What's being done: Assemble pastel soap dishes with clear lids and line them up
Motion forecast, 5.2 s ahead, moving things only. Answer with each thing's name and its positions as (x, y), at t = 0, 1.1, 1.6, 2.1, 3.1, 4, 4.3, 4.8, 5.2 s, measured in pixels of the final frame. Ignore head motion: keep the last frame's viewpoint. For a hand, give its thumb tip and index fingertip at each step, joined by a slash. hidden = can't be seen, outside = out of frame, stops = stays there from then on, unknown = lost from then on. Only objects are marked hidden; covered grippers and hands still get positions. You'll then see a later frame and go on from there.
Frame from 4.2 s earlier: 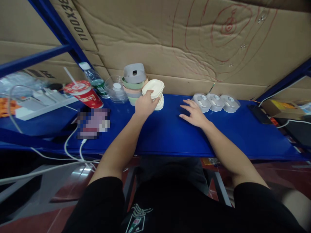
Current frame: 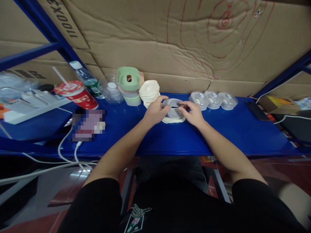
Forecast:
gray soap dish tray: (173, 109) (173, 114) (173, 115) (173, 115) (173, 115) (175, 117) (174, 116) (184, 103) (185, 100)
clear plastic lid: (111, 87) (111, 87) (111, 87) (112, 89) hidden (174, 113) (174, 112) (184, 101) (185, 98)
left hand: (167, 107)/(168, 100) (169, 113)/(164, 113) (110, 87)/(105, 82) (117, 94)/(110, 92) unknown
right hand: (178, 107)/(178, 105) (175, 126)/(174, 105) (175, 126)/(174, 105) (175, 126)/(175, 105) (175, 119)/(184, 89) (180, 122)/(182, 108) (178, 122)/(179, 105) (181, 112)/(186, 98) (184, 109)/(184, 98)

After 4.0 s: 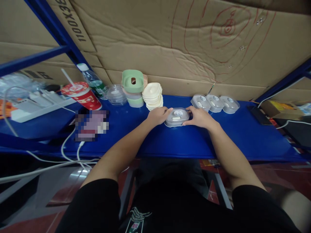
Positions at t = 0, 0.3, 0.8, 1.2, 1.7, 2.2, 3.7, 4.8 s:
gray soap dish tray: (177, 119) (176, 118) (187, 106) (188, 103) (193, 102) stops
clear plastic lid: (177, 115) (176, 114) (187, 104) (188, 101) (193, 100) stops
cream soap dish base: (152, 91) (152, 91) (152, 91) (154, 92) (158, 89) (170, 120) (172, 124) (171, 126)
green soap dish tray: (133, 81) (133, 81) (133, 81) (133, 81) (133, 81) (133, 81) (173, 116) (171, 119)
gray lidded soap dish: (201, 103) (201, 103) (201, 103) (201, 103) (208, 102) stops
gray lidded soap dish: (215, 103) (215, 103) (215, 103) (215, 103) (223, 104) stops
gray lidded soap dish: (230, 104) (230, 104) (230, 104) (230, 104) (239, 106) stops
left hand: (172, 108)/(168, 114) (171, 109)/(167, 114) (167, 104)/(163, 102) (160, 102)/(152, 91) (160, 99)/(158, 94) (167, 123)/(165, 121) (164, 111)/(157, 115) (115, 91)/(108, 88)
right hand: (182, 125)/(184, 111) (180, 125)/(181, 108) (184, 114)/(189, 101) (186, 112)/(187, 101) (189, 110)/(195, 100) (183, 120)/(174, 119) (180, 110)/(187, 118) (178, 114)/(184, 118)

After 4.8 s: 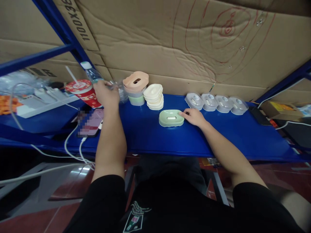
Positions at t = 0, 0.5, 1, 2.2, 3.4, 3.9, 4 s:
green soap dish tray: (171, 118) (171, 117) (171, 117) (171, 117) (179, 102) (178, 99) (179, 99)
clear plastic lid: (118, 90) (172, 100) (174, 108) (172, 115) (179, 100) stops
cream soap dish base: (153, 92) (153, 92) (153, 92) (153, 92) (153, 92) (157, 88) (160, 88)
left hand: (116, 89)/(110, 86) (163, 93)/(160, 97) unknown
right hand: (178, 112)/(183, 117) (183, 107)/(183, 101) (183, 105)/(183, 104) (180, 111)/(179, 109) (181, 109)/(178, 101) (180, 111)/(179, 100) (181, 109)/(181, 98)

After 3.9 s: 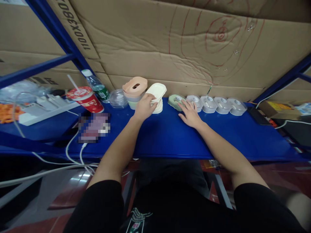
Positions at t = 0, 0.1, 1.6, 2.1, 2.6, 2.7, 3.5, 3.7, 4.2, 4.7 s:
cream soap dish base: (155, 93) (159, 92) (171, 124) (170, 124) (171, 126) stops
pink soap dish tray: (135, 85) (135, 85) (135, 83) (151, 79) (174, 112) (172, 115) (171, 122) stops
clear plastic lid: (118, 98) (118, 98) (118, 98) (118, 98) (118, 98) (118, 98) (118, 98) (119, 98) (119, 77) (174, 103)
left hand: (156, 104)/(156, 100) (158, 105)/(158, 101) (139, 94)/(135, 90) (153, 96)/(148, 88) (163, 108)/(162, 112) (162, 111)/(159, 118) (112, 88)/(111, 85) (123, 103)/(120, 101) (145, 93)/(139, 92) (165, 103)/(165, 102)
right hand: (179, 114)/(177, 103) (180, 112)/(179, 101) (176, 121)/(174, 116) (177, 116)/(178, 104) (183, 109)/(185, 119) (181, 110)/(186, 121) (176, 119)/(185, 126) (177, 119)/(185, 127) (178, 115)/(185, 120) (181, 107)/(181, 105)

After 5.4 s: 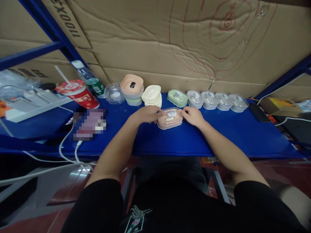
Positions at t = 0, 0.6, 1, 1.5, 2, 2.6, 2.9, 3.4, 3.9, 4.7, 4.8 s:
pink soap dish tray: (170, 120) (170, 120) (170, 120) (170, 119) (170, 119) (177, 117) (206, 118) (227, 122) stops
clear plastic lid: (170, 116) (170, 116) (170, 116) (170, 116) (170, 116) (178, 115) (206, 116) (228, 120) stops
cream soap dish base: (151, 93) (151, 93) (151, 93) (151, 93) (151, 93) (150, 91) (150, 92) (158, 88) (165, 119) (166, 121) (166, 121)
left hand: (165, 115)/(161, 119) (166, 116)/(160, 119) (165, 114)/(160, 119) (165, 115)/(159, 119) (166, 113)/(159, 118) (157, 100)/(156, 95) (153, 101)/(153, 98) (155, 95)/(152, 92) (144, 93)/(144, 88) (133, 90)/(131, 89) (134, 93)/(131, 89)
right hand: (179, 110)/(184, 116) (179, 111)/(184, 117) (179, 110)/(184, 116) (179, 109)/(183, 116) (180, 109)/(180, 110) (180, 125)/(177, 114) (204, 121)/(209, 113) (175, 102)/(180, 84) (170, 110)/(173, 112) (170, 117)/(170, 113) (169, 117)/(170, 113)

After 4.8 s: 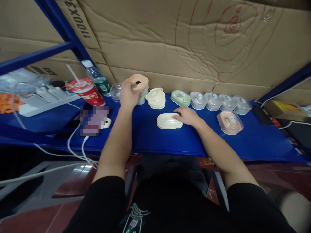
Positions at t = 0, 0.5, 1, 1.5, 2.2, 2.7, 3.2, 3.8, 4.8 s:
pink soap dish tray: (138, 82) (135, 80) (152, 93) (171, 107) (169, 119) (170, 118) (169, 119) (169, 118) (173, 120)
clear plastic lid: (116, 92) (116, 92) (116, 92) (116, 92) (116, 92) (116, 92) (118, 93) (120, 93) (172, 110)
right hand: (172, 117)/(173, 113) (173, 117)/(173, 113) (177, 104)/(181, 92) (179, 104)/(184, 110) (176, 115)/(183, 123) (175, 114)/(183, 122) (174, 114)/(183, 122) (174, 114)/(183, 122) (173, 109)/(176, 104)

